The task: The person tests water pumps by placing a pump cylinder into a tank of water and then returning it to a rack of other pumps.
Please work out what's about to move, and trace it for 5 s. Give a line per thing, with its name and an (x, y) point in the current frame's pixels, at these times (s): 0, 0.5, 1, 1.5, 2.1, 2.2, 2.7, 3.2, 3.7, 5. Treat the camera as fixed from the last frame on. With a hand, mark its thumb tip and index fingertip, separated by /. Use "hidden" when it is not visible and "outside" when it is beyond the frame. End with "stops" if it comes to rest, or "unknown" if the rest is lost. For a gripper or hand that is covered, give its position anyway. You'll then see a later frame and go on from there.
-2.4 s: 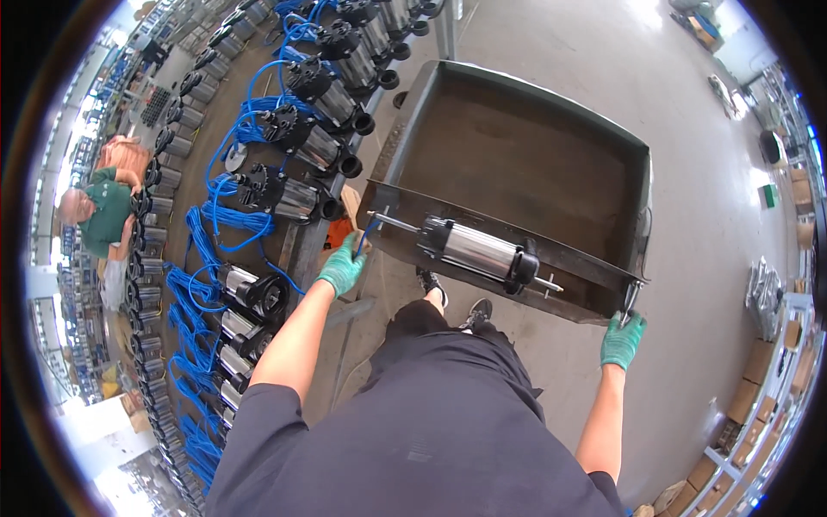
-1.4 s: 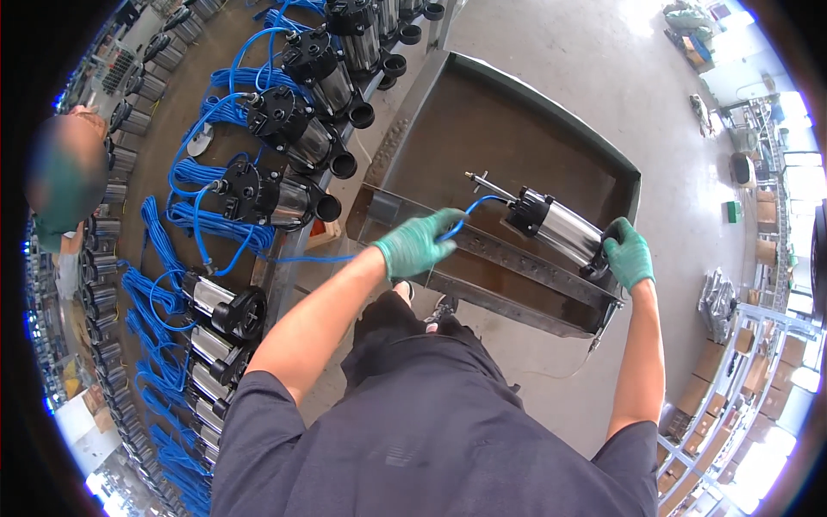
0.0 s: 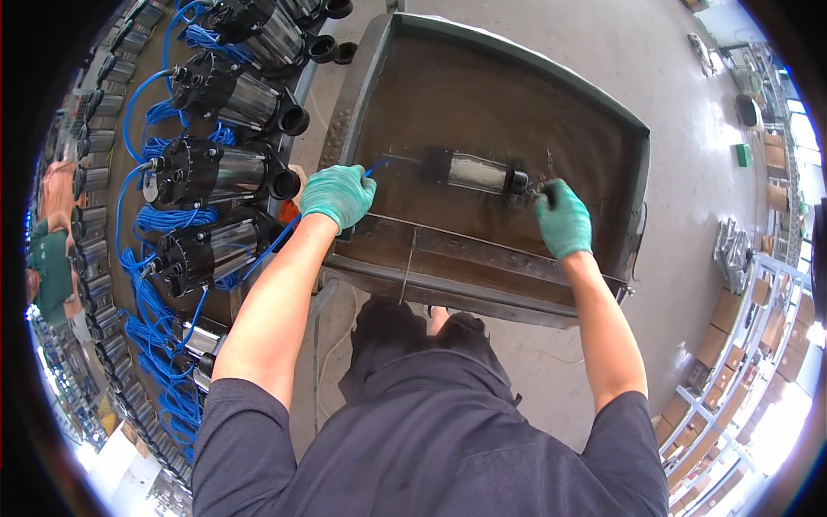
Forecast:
steel and black water pump: (476, 173) (475, 171) (475, 165) (476, 164) (476, 168) (476, 168) (475, 171) (500, 178) (505, 185) (496, 197)
metal T-handle valve with brass tip: (538, 190) (538, 190) (538, 190) (538, 190) (538, 190) (538, 190) (538, 190) (538, 190) (544, 194) (521, 223)
left hand: (366, 179)/(356, 183) (360, 175)/(348, 180) (356, 171)/(346, 178) (354, 173)/(345, 180) (354, 173)/(345, 179) (354, 173)/(345, 179) (351, 169)/(343, 171) (482, 176)/(479, 166) (511, 169)/(504, 167) (477, 190)/(468, 184)
right hand: (541, 195)/(546, 189) (581, 225)/(583, 226) (577, 225)/(579, 229) (576, 226)/(577, 230) (576, 226)/(578, 229) (576, 226)/(578, 230) (576, 224)/(578, 229) (576, 224)/(577, 227) (573, 222)/(572, 223) (573, 223)/(570, 224)

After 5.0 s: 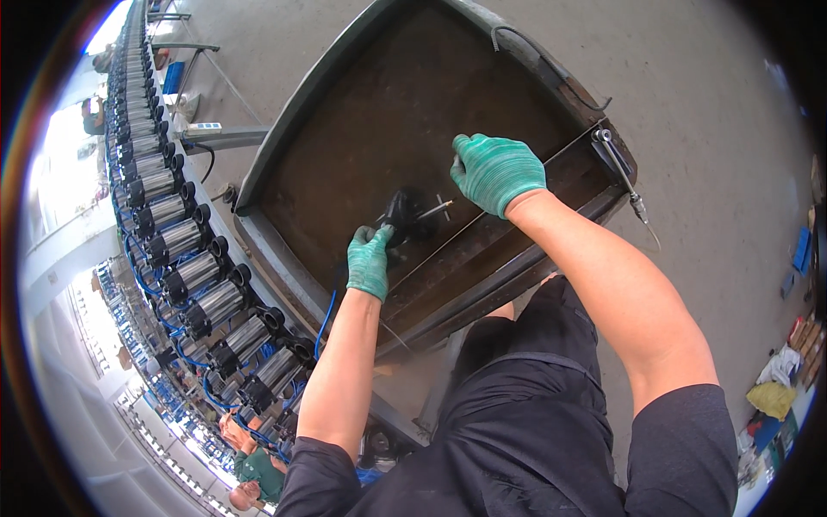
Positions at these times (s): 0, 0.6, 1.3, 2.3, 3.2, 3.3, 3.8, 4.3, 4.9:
steel and black water pump: (402, 216) (399, 216) (349, 271) (413, 327) (424, 315) stops
metal T-handle plug: (332, 267) (332, 267) (332, 267) (332, 267) (386, 316) (381, 325) (378, 333) (376, 337) (372, 340)
metal T-handle valve with brass tip: (437, 209) (437, 210) (397, 267) (500, 275) hidden hidden hidden hidden hidden
left hand: (390, 227)/(378, 233) (389, 225)/(377, 235) (342, 284)/(331, 299) (468, 316)/(452, 324) (373, 350)/(367, 336) (364, 351)/(360, 342) (369, 357)/(357, 342) (370, 356)/(361, 340) (361, 350)/(358, 339)
right hand: (461, 158)/(468, 156) (461, 158)/(468, 154) (429, 217)/(418, 187) (507, 270)/(496, 264) (444, 284)/(436, 274) stops

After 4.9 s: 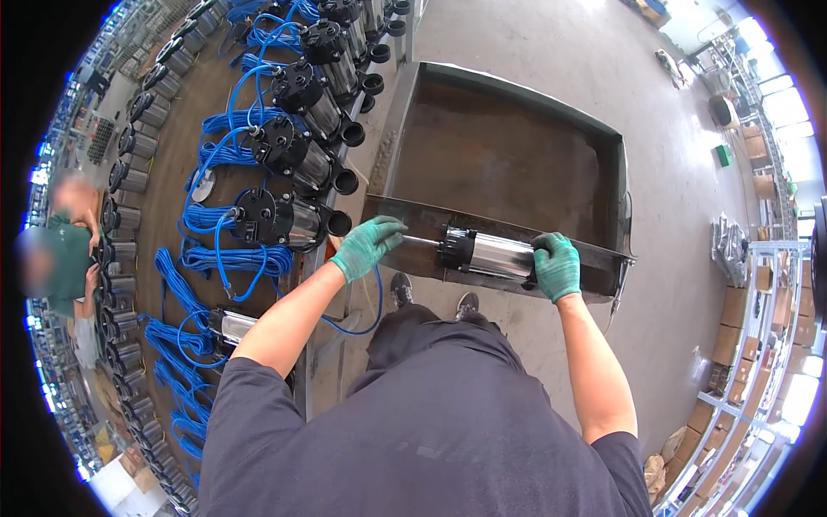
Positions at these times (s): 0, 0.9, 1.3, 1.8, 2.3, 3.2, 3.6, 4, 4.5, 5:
steel and black water pump: (498, 256) (497, 257) (496, 258) (494, 255) (489, 253) (491, 253) (493, 254) (493, 254) (493, 254) (559, 263)
metal T-handle plug: (413, 239) (389, 216) stops
metal T-handle valve with brass tip: hidden hidden (551, 272) (546, 272) (543, 271) (544, 273) (547, 269) (559, 267) (613, 275) (618, 279)
left hand: (402, 235)/(403, 226) (371, 204)/(371, 223) (436, 252)/(429, 227) (451, 273)/(439, 236) (448, 271)/(436, 233) (447, 269)/(436, 231) (431, 263)/(419, 229) (373, 263)/(364, 261) (422, 235)/(420, 255) (512, 266)/(495, 264)
right hand: (541, 251)/(536, 245) (540, 251)/(535, 245) (550, 239)/(547, 229) (551, 283)/(556, 275) (545, 272)/(543, 279) (560, 261)/(542, 260) (548, 276)/(543, 265) (572, 265)/(566, 265) (621, 280)/(620, 279) (576, 269)/(577, 265)

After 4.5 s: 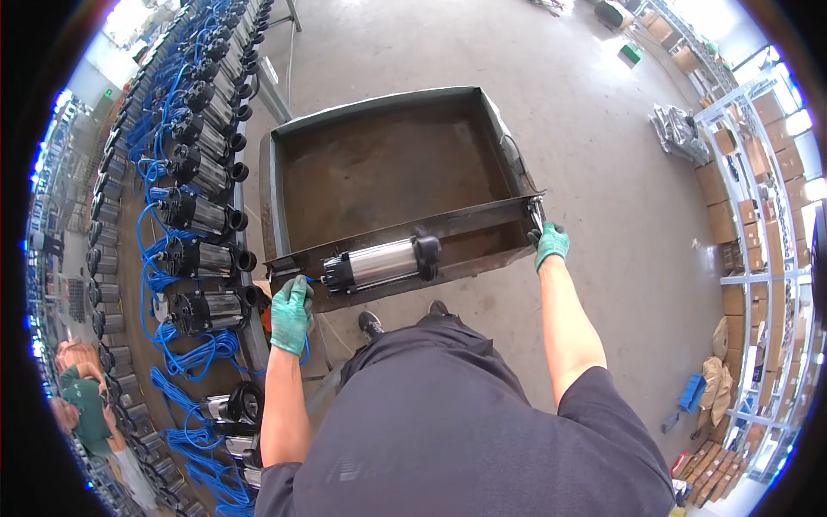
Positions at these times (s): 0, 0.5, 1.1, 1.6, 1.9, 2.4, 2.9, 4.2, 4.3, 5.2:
steel and black water pump: (381, 264) (449, 240) (449, 242) (453, 240) (402, 250) (369, 266) (344, 290) (222, 366) stops
coiled blue power cable: (200, 358) (200, 358) (200, 358) (200, 358) (200, 358) (200, 358) (200, 358) (160, 370) (157, 373) (162, 365)
left hand: (299, 278)/(307, 295) (369, 269)/(358, 274) (374, 269)/(366, 271) (369, 261)/(360, 267) (281, 279)/(284, 283) (269, 337)/(270, 335) (246, 355)/(250, 347) (162, 375)/(163, 369) (160, 373)/(160, 366) (173, 299)/(198, 304)
right hand: (545, 221)/(544, 220) (483, 235)/(486, 231) (476, 238)/(478, 236) (480, 239)/(481, 235) (463, 236)/(451, 219) (420, 234)/(421, 218) (375, 276)/(373, 264) (218, 357)/(234, 349) (216, 356)/(232, 347) (339, 290)/(342, 294)

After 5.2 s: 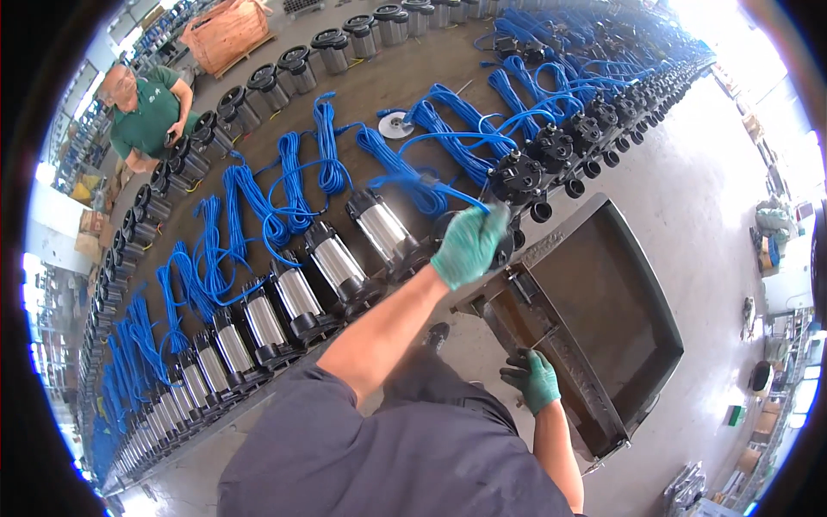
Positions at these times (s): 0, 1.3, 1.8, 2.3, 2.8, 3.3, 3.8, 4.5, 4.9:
steel and black water pump: (485, 235) (545, 364) (538, 354) (535, 347) stops
metal T-handle valve with brass tip: (615, 451) (615, 451) (607, 452) (609, 447) (602, 431) (587, 416) stops
left hand: (503, 204)/(498, 233) (515, 327)/(504, 333) (529, 349)/(522, 322) stops
right hand: (529, 349)/(519, 347) (585, 388)/(593, 386) (587, 455)/(590, 462) (598, 452)/(595, 451) (593, 436)/(591, 430) (579, 413)/(574, 407) (583, 409)/(575, 406) (588, 398)/(569, 403) (580, 405)/(569, 404)

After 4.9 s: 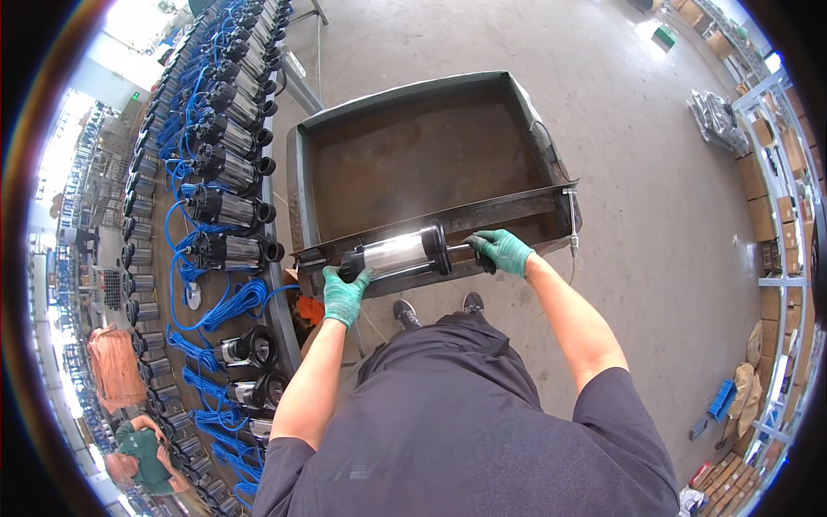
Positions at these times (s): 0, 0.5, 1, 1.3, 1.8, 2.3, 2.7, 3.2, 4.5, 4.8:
steel and black water pump: (395, 255) (396, 255) (397, 256) (397, 255) (397, 255) (401, 258) (408, 253) (412, 250) (391, 258) (394, 257)
right hand: (469, 240)/(467, 249) (471, 229)/(468, 248) (470, 234)/(470, 243) (469, 231)/(470, 251) (470, 227)/(465, 246) (474, 236)/(474, 245) (479, 232)/(480, 238) (478, 232)/(474, 237) (544, 218)/(554, 215) (564, 195)/(580, 196)

